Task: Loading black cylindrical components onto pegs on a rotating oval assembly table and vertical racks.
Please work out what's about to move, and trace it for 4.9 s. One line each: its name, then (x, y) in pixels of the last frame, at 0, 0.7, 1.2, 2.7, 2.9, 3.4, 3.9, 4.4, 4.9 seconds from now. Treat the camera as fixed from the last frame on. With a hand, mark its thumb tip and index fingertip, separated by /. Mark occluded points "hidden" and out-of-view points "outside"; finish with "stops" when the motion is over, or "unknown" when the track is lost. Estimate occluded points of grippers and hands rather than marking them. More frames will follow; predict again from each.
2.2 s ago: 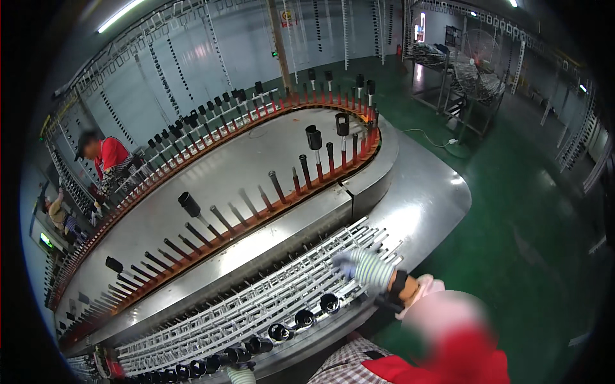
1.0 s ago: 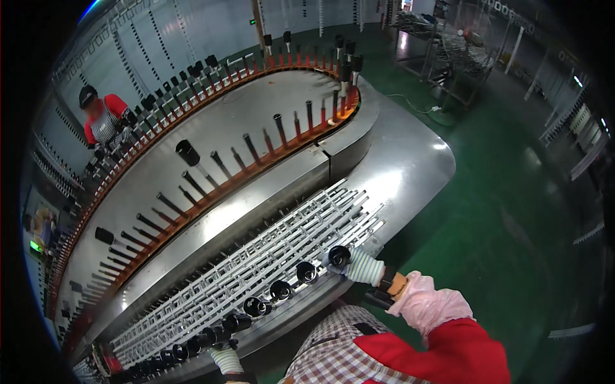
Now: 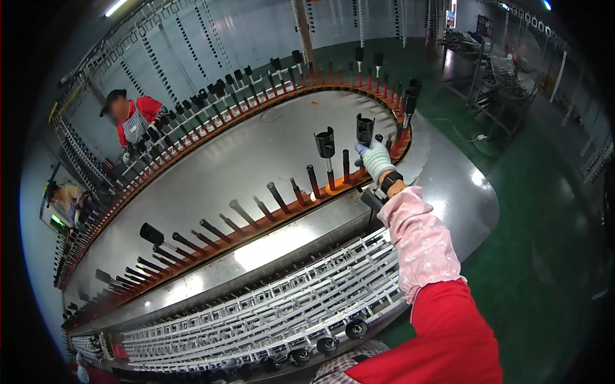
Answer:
white peg rack: (264, 363) (256, 371) (248, 362) hidden hidden hidden hidden hidden hidden
black cylindrical component: (365, 129) (424, 147) (410, 345) outside hidden hidden hidden hidden hidden
black cylindrical component: (410, 102) (408, 117) (404, 313) hidden hidden hidden hidden hidden hidden
left hand: (241, 379)/(240, 382) (235, 370)/(234, 368) (237, 369)/(231, 361) unknown
right hand: (355, 145)/(359, 140) (386, 146)/(384, 145) (394, 310)/(390, 313) (460, 380)/(464, 372) outside unknown

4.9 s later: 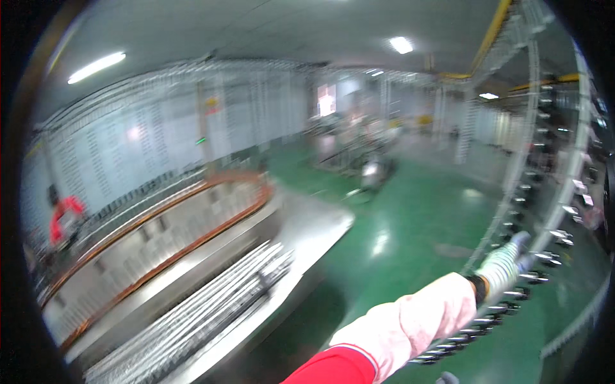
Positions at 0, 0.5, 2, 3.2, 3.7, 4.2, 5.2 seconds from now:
white peg rack: (533, 252) (468, 350) (468, 350) hidden hidden hidden hidden
white peg rack: hidden (175, 368) (129, 371) outside outside outside hidden
black cylindrical component: hidden outside (120, 341) (127, 375) (113, 368) (98, 358) (67, 314)
black cylindrical component: hidden hidden hidden hidden hidden (99, 270) (91, 296)
left hand: (516, 256)/(514, 239) (238, 379)/(237, 373) unknown
right hand: (436, 379)/(439, 372) outside (145, 349)/(148, 347) (156, 376)/(159, 371) (141, 381)/(145, 376) (129, 365)/(136, 362) (101, 312)/(98, 305)

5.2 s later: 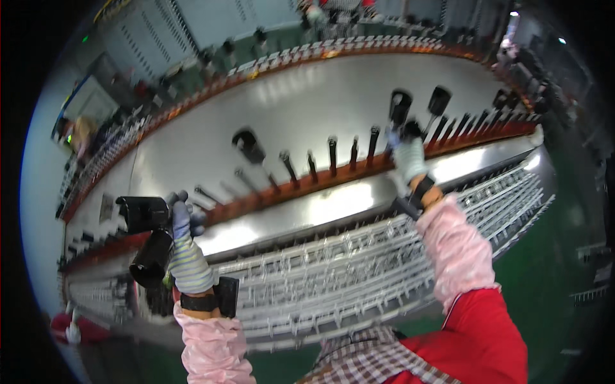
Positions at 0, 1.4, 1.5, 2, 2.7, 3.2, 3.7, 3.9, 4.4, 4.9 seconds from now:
black cylindrical component: (411, 132) (374, 323) (365, 324) (359, 315) hidden hidden hidden (386, 346) stops
black cylindrical component: (151, 257) (252, 347) (236, 351) (268, 367) stops
black cylindrical component: (144, 213) (300, 360) stops
black cylindrical component: (400, 106) (335, 352) stops
black cylindrical component: hidden hidden hidden hidden (278, 121) (188, 144) (144, 273) (415, 383) (390, 339) (364, 294)
black cylindrical component: hidden hidden hidden hidden (455, 82) (471, 82) (488, 105) (526, 115) (452, 322) (423, 266)
black cylindrical component: hidden hidden hidden hidden hidden (514, 81) (485, 91) (516, 87) (454, 314) (449, 309)
left hand: (181, 205)/(185, 196) (281, 326)/(280, 324) (277, 327)/(276, 326) (266, 340)/(265, 330) (303, 142)/(295, 138) (217, 141)/(218, 145) (199, 224)/(185, 201) (389, 331)/(349, 297) (382, 318)/(384, 307) (372, 294)/(367, 293)
right hand: (390, 135)/(393, 123) (355, 305)/(354, 302) (352, 306)/(351, 302) (347, 301)/(347, 294) (455, 144)/(460, 127) (446, 83)/(447, 82) (477, 105)/(477, 102) (493, 106)/(491, 105) (425, 296)/(412, 298) (409, 279)/(408, 272)

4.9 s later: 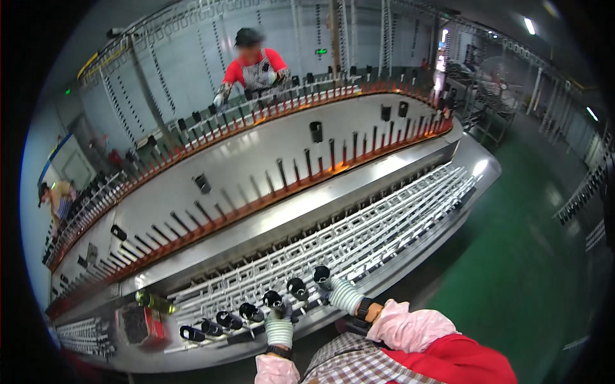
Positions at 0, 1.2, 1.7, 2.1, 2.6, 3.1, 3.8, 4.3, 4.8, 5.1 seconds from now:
black cylindrical component: (273, 300) hidden hidden (294, 301) (294, 301) (294, 301) hidden hidden hidden hidden
black cylindrical component: (322, 276) hidden hidden hidden (337, 283) stops
black cylindrical component: hidden (330, 113) (383, 129) (395, 233) (353, 277) (370, 262) stops
black cylindrical component: hidden (414, 107) (394, 113) (395, 101) (376, 269) (360, 253) hidden hidden hidden hidden
black cylindrical component: hidden hidden hidden hidden hidden hidden (353, 121) (345, 125) (412, 97) (447, 199)
black cylindrical component: hidden hidden hidden hidden hidden hidden (460, 87) (460, 87) (437, 93) (471, 147)
left hand: (288, 304)/(286, 304) (323, 133)/(318, 137) (339, 178)/(326, 179) (359, 282)/(349, 281) (342, 289)/(339, 285) (353, 295)/(338, 288) (369, 143)/(357, 139) (338, 141)/(336, 142) (375, 121)/(363, 126) (399, 249)/(389, 249)
right hand: (324, 292)/(323, 286) (416, 155)/(414, 147) (392, 127)/(389, 126) (375, 124)/(372, 123) (366, 284)/(360, 279) (362, 273)/(354, 265) (431, 184)/(422, 176) (428, 131)/(429, 123) (409, 114)/(407, 114) (414, 202)/(407, 199)

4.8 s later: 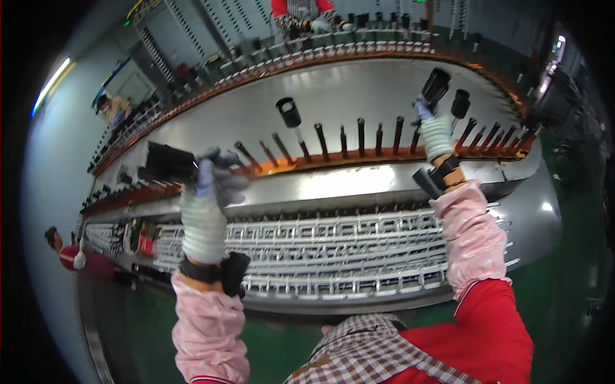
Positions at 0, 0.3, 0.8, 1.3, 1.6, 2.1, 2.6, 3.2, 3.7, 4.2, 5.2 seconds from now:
white peg rack: (298, 297) (298, 297) (298, 297) (293, 279) (297, 282) (333, 283) (292, 307) (294, 295) (296, 286) (301, 277) (321, 278)
black cylindrical component: (170, 162) (230, 314) (243, 296) (244, 308) stops
black cylindrical component: (435, 85) (293, 286) (266, 291) (275, 299) stops
black cylindrical component: hidden hidden hidden (459, 100) (459, 100) (458, 54) (514, 144) (401, 317) (327, 315) (339, 282) hidden
black cylindrical component: hidden hidden hidden hidden hidden (533, 104) (510, 126) (396, 266) (321, 276) (310, 282) (310, 282)
black cylindrical component: hidden hidden hidden hidden hidden hidden hidden hidden hidden (505, 104) (443, 94)
left hand: (205, 162)/(218, 154) (267, 294)/(267, 285) (277, 278)/(275, 277) (282, 269)/(282, 269) (276, 277)/(274, 273) (273, 290)/(274, 287) (278, 306)/(274, 303) (277, 287)/(273, 283) (284, 277)/(286, 278) (284, 271)/(283, 269) (270, 295)/(268, 291)
right hand: (413, 106)/(413, 105) (311, 257)/(306, 248) (287, 285)/(291, 274) (302, 281)/(299, 266) (412, 152)/(420, 137) (403, 98)/(403, 94) (501, 145)/(502, 142) (381, 254)/(375, 245) (324, 285)/(322, 277) (343, 272)/(343, 266) (420, 117)/(426, 111)

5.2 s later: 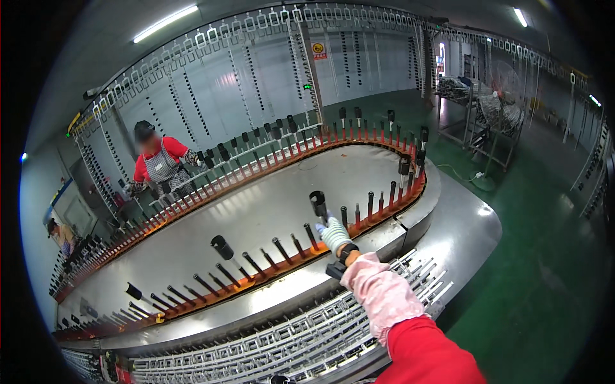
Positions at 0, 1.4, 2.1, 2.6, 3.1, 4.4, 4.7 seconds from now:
white peg rack: (283, 380) outside (268, 382) outside outside outside (269, 382)
black cylindrical component: (318, 203) (341, 370) (332, 353) (332, 361) stops
black cylindrical component: (405, 165) (331, 347) (304, 372) (304, 372) (304, 372) hidden hidden
black cylindrical component: hidden hidden (347, 219) (347, 219) (321, 184) (390, 298) (371, 369)
black cylindrical component: hidden hidden hidden (417, 170) (417, 170) (366, 279) (353, 350)
left hand: outside outside (242, 383)/(242, 383) outside outside outside outside/(235, 383)
right hand: (311, 226)/(317, 217) (335, 341)/(324, 341) (333, 360)/(334, 357) (354, 257)/(354, 240) (301, 213)/(300, 206) (378, 277)/(358, 273) (362, 340)/(355, 344)

